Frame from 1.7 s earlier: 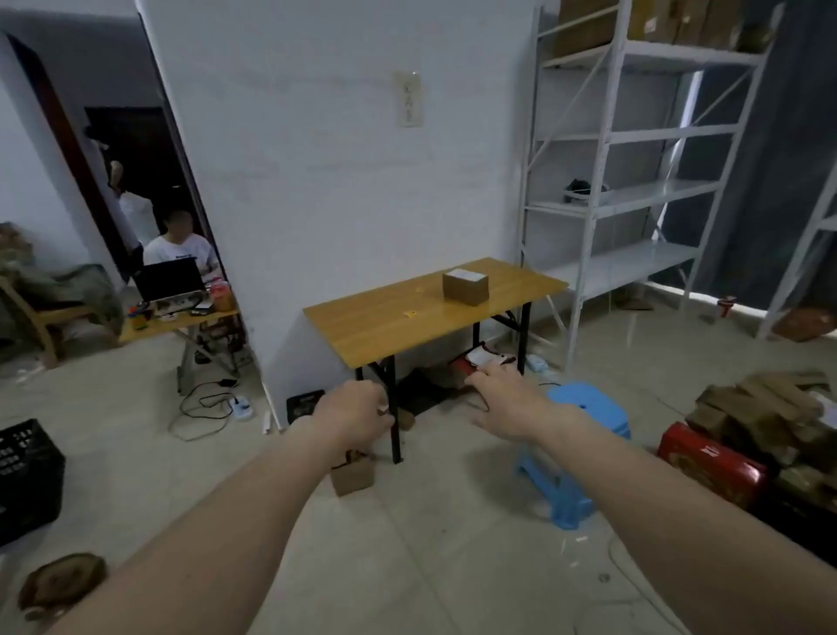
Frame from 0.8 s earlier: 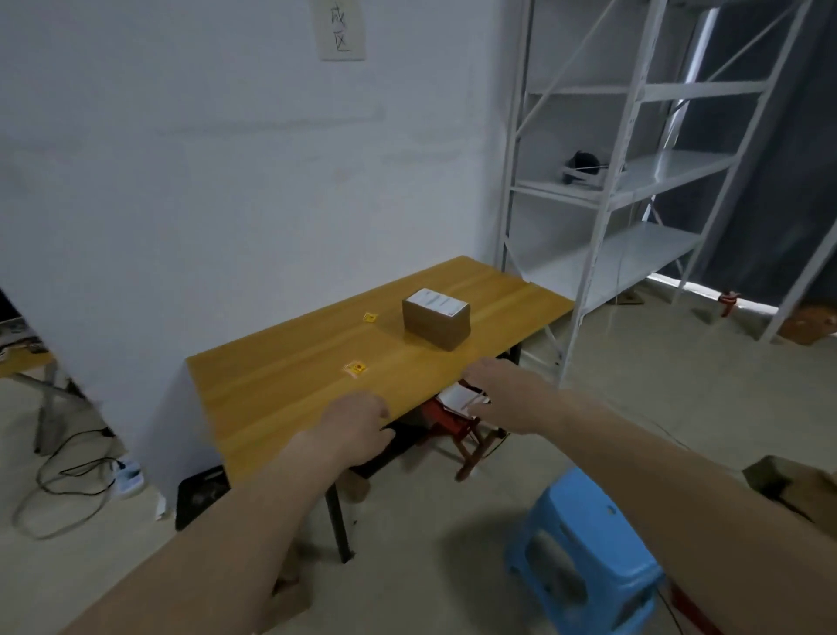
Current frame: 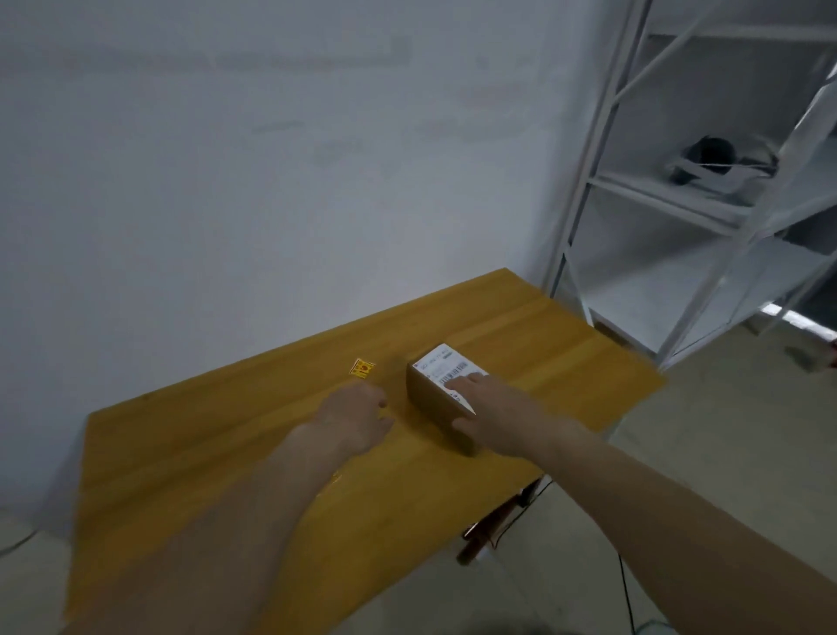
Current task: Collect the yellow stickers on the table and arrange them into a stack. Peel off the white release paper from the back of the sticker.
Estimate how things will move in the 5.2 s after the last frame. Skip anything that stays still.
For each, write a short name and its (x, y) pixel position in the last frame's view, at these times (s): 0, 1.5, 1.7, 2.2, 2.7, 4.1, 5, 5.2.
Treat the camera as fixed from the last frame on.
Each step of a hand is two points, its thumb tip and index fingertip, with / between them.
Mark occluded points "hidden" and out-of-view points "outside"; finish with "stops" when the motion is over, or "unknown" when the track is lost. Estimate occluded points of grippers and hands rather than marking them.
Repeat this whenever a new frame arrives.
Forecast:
yellow fragile sticker: (320, 474) (320, 474) (320, 474) (320, 475) (337, 488) (441, 525) (478, 497) (479, 494)
left hand: (395, 414)/(389, 397) (397, 446)/(384, 427) (398, 487)/(382, 467) (362, 520)/(334, 495) (346, 509)/(325, 493) (460, 533)/(451, 525) (505, 490)/(505, 481) (507, 490)/(508, 482)
right hand: (453, 416)/(446, 376) (416, 428)/(400, 409) (418, 485)/(397, 464) (367, 505)/(333, 477) (374, 509)/(350, 489) (469, 530)/(461, 530) (503, 485)/(501, 484) (505, 483)/(500, 483)

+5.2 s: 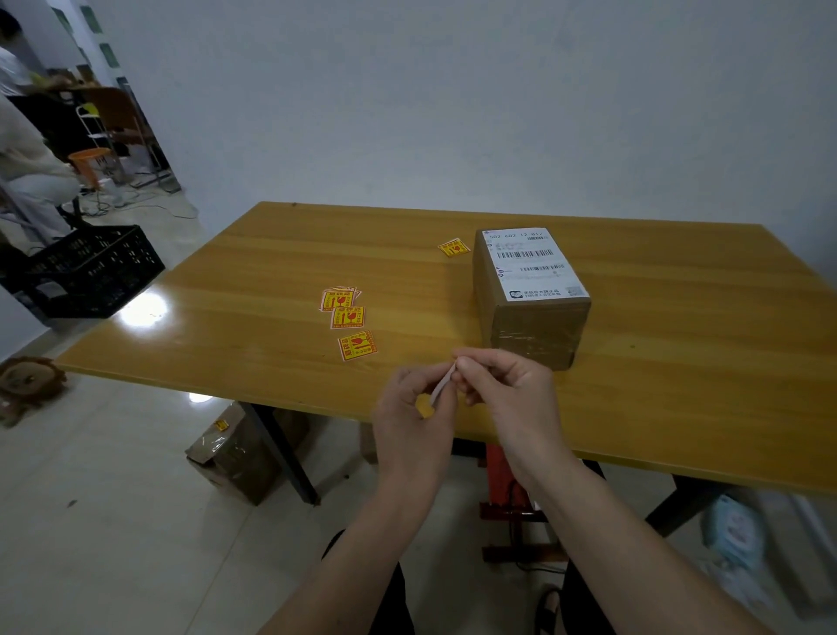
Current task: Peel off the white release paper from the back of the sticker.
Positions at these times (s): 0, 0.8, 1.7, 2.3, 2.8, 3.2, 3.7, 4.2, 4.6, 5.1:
yellow fragile sticker: (442, 384) (443, 384) (441, 378) (456, 363) (450, 372) (449, 369) (444, 370) (449, 371) (448, 373) (440, 378)
left hand: (458, 376)/(465, 366) (459, 375)/(469, 366) (424, 363)/(429, 355) (443, 367)/(434, 326) (465, 365)/(471, 367) (465, 368)/(477, 358) (459, 368)/(469, 356) (461, 373)/(475, 350) (460, 377)/(475, 356) (456, 370)/(466, 367)
right hand: (458, 362)/(450, 355) (458, 361)/(448, 352) (468, 358)/(465, 350) (480, 346)/(473, 343) (477, 345)/(477, 366) (471, 353)/(462, 370) (464, 355)/(456, 368) (468, 357)/(468, 353) (466, 360)/(466, 355) (455, 368)/(459, 367)

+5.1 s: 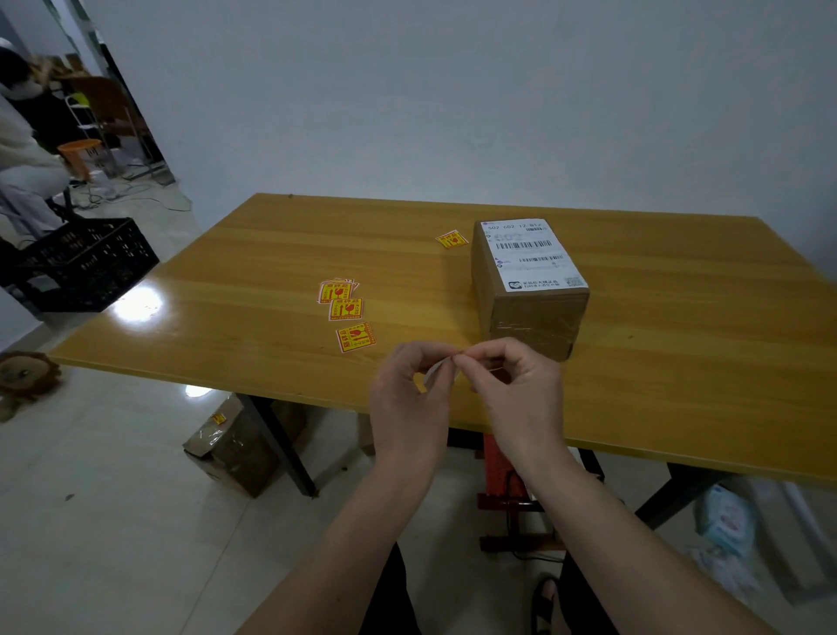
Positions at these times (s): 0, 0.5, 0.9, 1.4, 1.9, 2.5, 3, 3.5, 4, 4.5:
yellow fragile sticker: (439, 368) (446, 366) (446, 367) (447, 369) (446, 374) (444, 374) (445, 374) (465, 365) (467, 370) (457, 365)
white release paper: hidden hidden hidden hidden hidden hidden hidden hidden (480, 354) (465, 363)
left hand: (456, 360)/(466, 357) (462, 358)/(472, 346) (456, 357)/(464, 346) (456, 362)/(465, 356) (458, 365)/(467, 362) (458, 364)/(467, 361) (457, 363)/(466, 357) (472, 362)/(477, 359) (455, 360)/(463, 361) (435, 353)/(443, 356)
right hand: (455, 357)/(459, 357) (464, 353)/(460, 367) (460, 355)/(456, 367) (460, 359)/(458, 371) (459, 361)/(459, 376) (455, 362)/(455, 373) (457, 362)/(456, 376) (463, 361)/(457, 372) (462, 373)/(463, 388) (476, 376)/(481, 390)

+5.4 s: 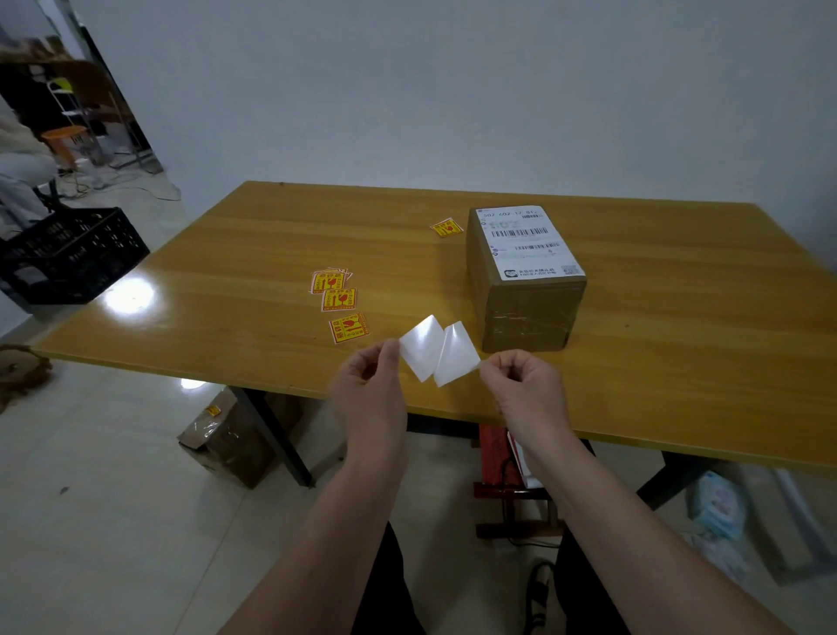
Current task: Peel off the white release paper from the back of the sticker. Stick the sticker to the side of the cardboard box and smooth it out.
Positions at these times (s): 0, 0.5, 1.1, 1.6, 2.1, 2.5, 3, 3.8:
yellow fragile sticker: (421, 347) (393, 341) (435, 345) (441, 352) (457, 360) (470, 363) (494, 354) (546, 321)
left hand: (394, 340)/(400, 338) (364, 337)/(370, 334) (401, 332)/(407, 335) (408, 344)/(413, 331) (454, 344)/(454, 307) (464, 359)/(464, 356) (484, 361)/(485, 353) (491, 310)/(486, 268)
right hand: (480, 366)/(487, 380) (479, 361)/(482, 372) (452, 332)/(444, 378) (450, 366)/(456, 364) (466, 359)/(469, 366) (475, 366)/(474, 361) (525, 338)/(522, 338) (560, 317)/(569, 318)

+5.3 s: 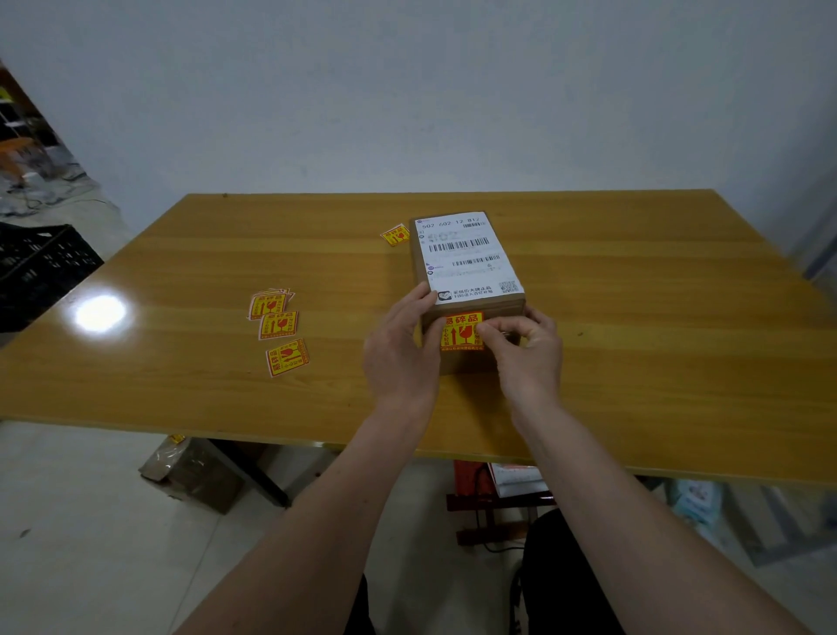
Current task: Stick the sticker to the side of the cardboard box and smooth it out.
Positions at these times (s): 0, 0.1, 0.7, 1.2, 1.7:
left hand: (440, 323)/(436, 291) (442, 323)/(436, 291) (440, 322)/(436, 287) (453, 336)/(436, 293) (453, 349)/(437, 298)
right hand: (478, 323)/(480, 323) (477, 324)/(480, 324) (478, 314)/(524, 286) (478, 310)/(495, 276) (462, 340)/(496, 278)

